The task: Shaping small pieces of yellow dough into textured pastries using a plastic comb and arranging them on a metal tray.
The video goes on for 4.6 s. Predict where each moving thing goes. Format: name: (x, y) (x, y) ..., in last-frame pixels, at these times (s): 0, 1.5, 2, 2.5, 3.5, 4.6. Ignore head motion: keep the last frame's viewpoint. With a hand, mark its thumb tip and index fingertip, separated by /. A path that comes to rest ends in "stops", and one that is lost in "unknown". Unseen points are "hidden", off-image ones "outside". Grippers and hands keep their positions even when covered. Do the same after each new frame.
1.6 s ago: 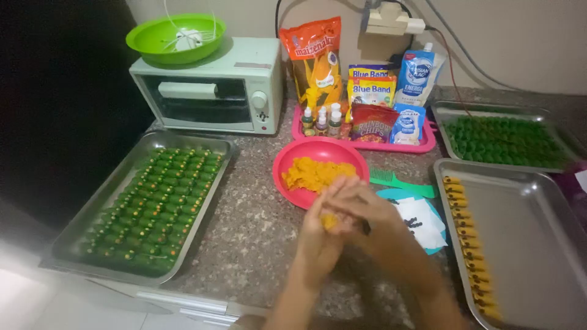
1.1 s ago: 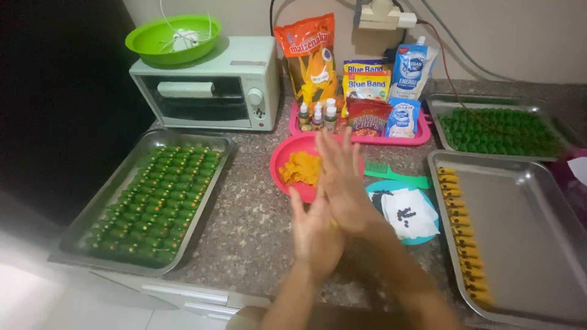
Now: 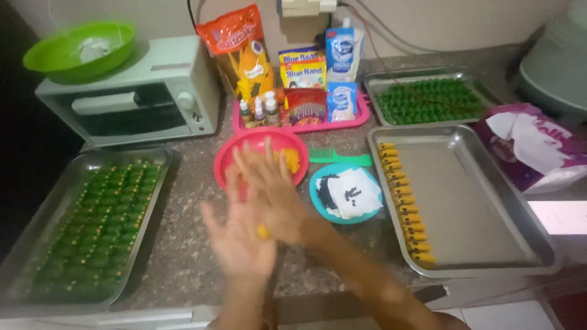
small piece of yellow dough: (263, 232) hidden hidden (258, 244) (231, 184) (259, 207)
left hand: (205, 204)/(236, 162) (256, 200)/(228, 175) (209, 220)/(222, 179) (214, 211)/(243, 174) (199, 157)/(217, 129) (186, 183)/(197, 139)
right hand: (249, 192)/(239, 146) (209, 214)/(204, 155) (226, 217)/(221, 150) (253, 174)/(254, 139) (282, 166)/(282, 167) (267, 160)/(265, 139)

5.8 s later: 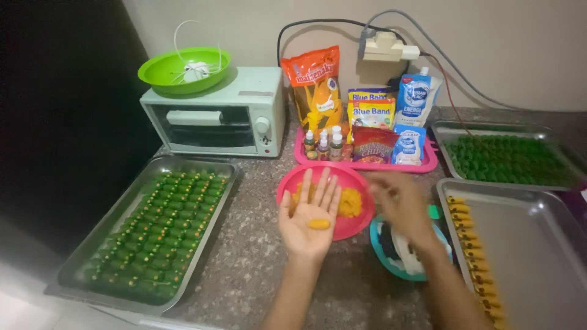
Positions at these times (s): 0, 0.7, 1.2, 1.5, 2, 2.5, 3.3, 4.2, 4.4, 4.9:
small piece of yellow dough: (318, 224) (314, 223) (319, 225) (320, 226) (313, 218) (316, 214) (299, 210) (304, 213) (304, 212) (299, 215)
green plastic comb: (432, 212) (387, 185) (332, 176) (308, 198) (300, 199) (305, 200) (283, 201) (295, 199) (292, 199) (290, 198)
left hand: (285, 191)/(308, 170) (283, 190)/(306, 167) (292, 192)/(311, 169) (294, 184)/(310, 167) (280, 187)/(299, 170) (321, 201)/(309, 180) (304, 202)/(286, 177) (311, 197)/(298, 181) (308, 192)/(296, 179) (298, 188)/(293, 180)
right hand: (370, 190)/(367, 180) (394, 196)/(399, 184) (342, 174)/(345, 163) (320, 188)/(318, 178) (322, 220)/(315, 212) (324, 216)/(322, 211) (343, 197)/(342, 194) (307, 215)/(306, 209) (308, 217)/(306, 207) (305, 222)/(304, 216)

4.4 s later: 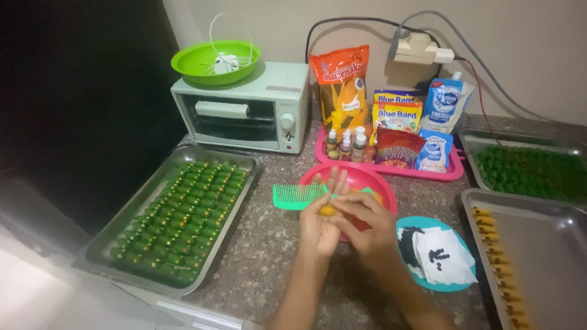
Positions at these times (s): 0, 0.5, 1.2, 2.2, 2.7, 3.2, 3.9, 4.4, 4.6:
small piece of yellow dough: (327, 211) (321, 214) (322, 217) (325, 220) (332, 238) (340, 261) hidden hidden hidden
green plastic comb: (322, 197) (320, 196) (326, 199) (320, 198) (336, 205) (324, 236) (337, 254) (318, 259) (334, 255)
left hand: (330, 192)/(319, 178) (321, 187)/(316, 179) (307, 185)/(323, 179) (299, 184)/(320, 175) (342, 197)/(327, 157) (293, 225)/(330, 183) (288, 245)/(318, 205) (294, 248)/(325, 207) (290, 245)/(318, 205)
right hand: (332, 216)/(330, 207) (328, 221)/(327, 215) (328, 221)/(321, 207) (332, 209)/(323, 191) (296, 189)/(302, 151) (322, 209)/(329, 164) (304, 235)/(309, 197) (313, 235)/(313, 193) (298, 239)/(309, 194)

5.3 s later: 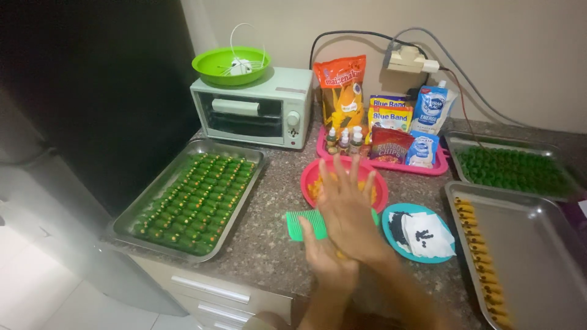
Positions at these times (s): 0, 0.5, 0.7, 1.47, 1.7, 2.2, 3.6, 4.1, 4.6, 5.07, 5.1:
small piece of yellow dough: (341, 255) (336, 253) (334, 252) (343, 254) (340, 251) (333, 243) (341, 239) (329, 234) (329, 237) (322, 232) (321, 232)
green plastic comb: (322, 225) (313, 224) (317, 222) (321, 223) (305, 212) (308, 216) (331, 227) (331, 232) (332, 231) (326, 230) (325, 229)
left hand: (300, 220)/(323, 189) (289, 217)/(310, 182) (286, 219)/(312, 186) (298, 218)/(316, 188) (292, 218)/(307, 180) (289, 224)/(295, 175) (294, 216)/(326, 197) (303, 220)/(336, 203) (312, 219)/(344, 204) (305, 217)/(335, 201) (304, 217)/(334, 202)
right hand: (318, 198)/(322, 164) (326, 189)/(329, 156) (328, 187)/(329, 153) (325, 185)/(320, 160) (278, 215)/(300, 178) (332, 188)/(347, 161) (353, 241)/(349, 236) (335, 238)/(338, 229) (337, 238)/(342, 238) (337, 230)/(333, 235) (336, 232)/(332, 235)

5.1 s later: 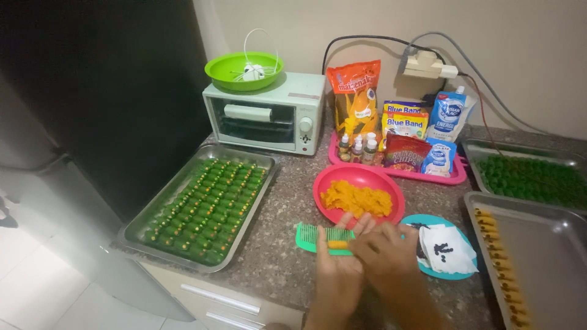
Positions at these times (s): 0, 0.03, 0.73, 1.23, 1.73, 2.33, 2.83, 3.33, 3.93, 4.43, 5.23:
small piece of yellow dough: (338, 245) (338, 244) (315, 239) (318, 249) (337, 256) (340, 267) (337, 267) (340, 274) (338, 274) (344, 274) (353, 274)
green plastic comb: (342, 242) (341, 242) (329, 238) (320, 237) (325, 238) (330, 239) (329, 239) (332, 242) (332, 242) (334, 244) (349, 241)
left hand: (320, 228)/(351, 212) (320, 228)/(350, 212) (294, 224)/(326, 208) (292, 224)/(323, 205) (297, 224)/(324, 204) (302, 223)/(329, 204) (299, 226)/(324, 203) (304, 231)/(329, 205) (306, 233)/(331, 208) (317, 238)/(338, 210) (332, 224)/(357, 208)
right hand: (355, 244)/(351, 249) (354, 246)/(350, 248) (380, 200)/(368, 188) (324, 249)/(316, 245) (332, 264)/(330, 252) (338, 270)/(335, 265) (338, 270)/(336, 268) (333, 278)/(326, 273) (341, 272)/(329, 256) (336, 216)/(335, 193) (353, 280)/(344, 274)

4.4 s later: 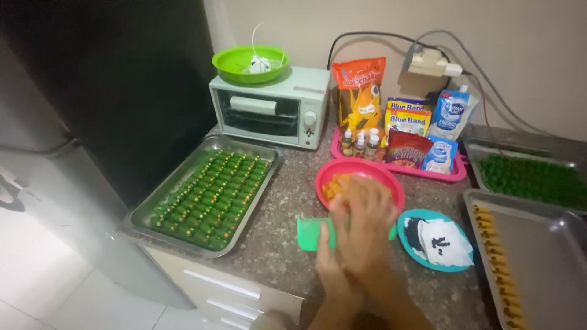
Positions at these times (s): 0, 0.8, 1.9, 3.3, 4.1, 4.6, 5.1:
small piece of yellow dough: (345, 262) (354, 263) (359, 264) (350, 260) (355, 263) (358, 265) (361, 265)
green plastic comb: (337, 234) (351, 232) (351, 236) (345, 233) (350, 235) stops
left hand: (320, 227)/(341, 201) (335, 215)/(360, 201) (324, 219)/(349, 201) (315, 222)/(338, 198) (320, 222)/(345, 200) (325, 222)/(351, 200) (327, 226)/(348, 198)
right hand: (340, 205)/(340, 184) (354, 267)/(346, 261) (354, 270)/(359, 261) (363, 268)/(364, 249) (366, 271)/(368, 254) (368, 268)/(372, 257) (378, 252)/(376, 246)

